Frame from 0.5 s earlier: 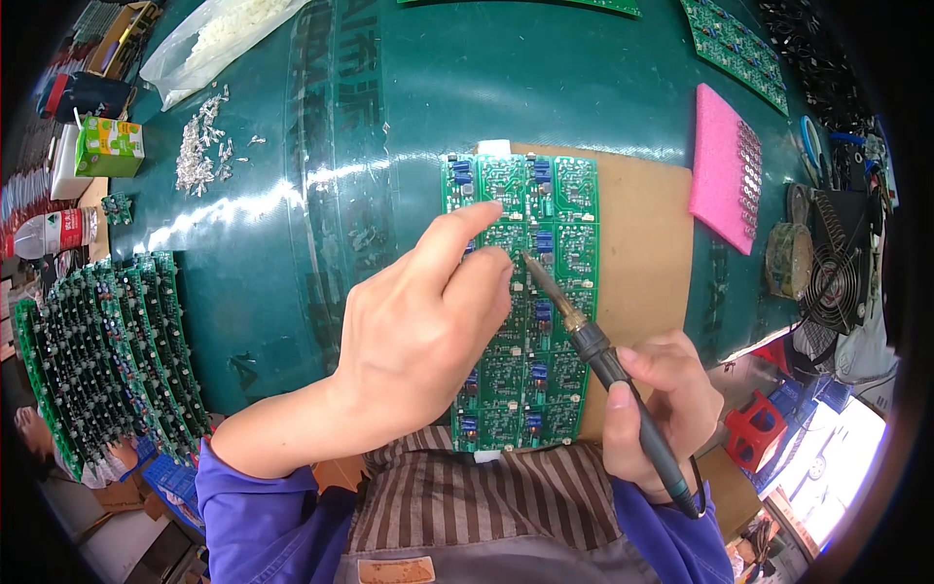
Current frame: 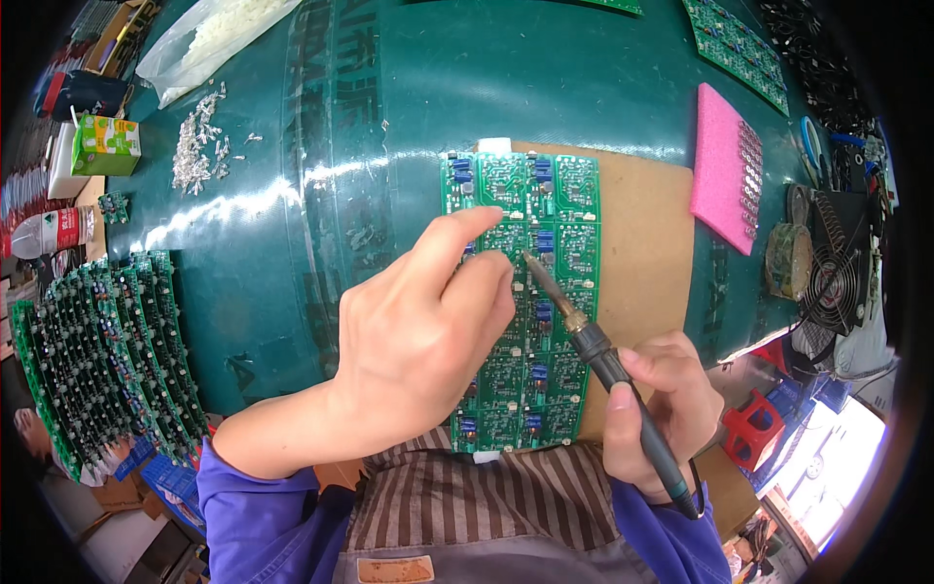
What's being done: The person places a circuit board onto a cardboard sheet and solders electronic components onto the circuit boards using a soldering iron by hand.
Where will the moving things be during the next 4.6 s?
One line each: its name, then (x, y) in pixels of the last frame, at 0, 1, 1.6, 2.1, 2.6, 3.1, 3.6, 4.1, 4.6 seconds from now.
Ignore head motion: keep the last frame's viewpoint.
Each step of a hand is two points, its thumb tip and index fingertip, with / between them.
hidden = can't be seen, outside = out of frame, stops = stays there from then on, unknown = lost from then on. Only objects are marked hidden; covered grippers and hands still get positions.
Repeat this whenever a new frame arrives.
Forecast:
soldering iron: (610, 371) (623, 390) (600, 418) (595, 422) (632, 428) (783, 356) (601, 453) (588, 463) (586, 469)
left hand: (487, 280)/(491, 267) (482, 295)/(493, 274) (495, 342)/(500, 332) (482, 341)/(492, 329) (492, 349)/(505, 339) (480, 351)/(502, 333) (478, 386)/(486, 386) (491, 383)/(491, 390) (486, 385)/(496, 384)
right hand: (609, 383)/(628, 358) (620, 403)/(638, 377) (608, 438)/(622, 413) (600, 440)/(614, 417) (639, 443)/(653, 422) (786, 347)/(794, 338) (605, 468)/(615, 452) (591, 474)/(600, 461) (589, 477)/(598, 466)

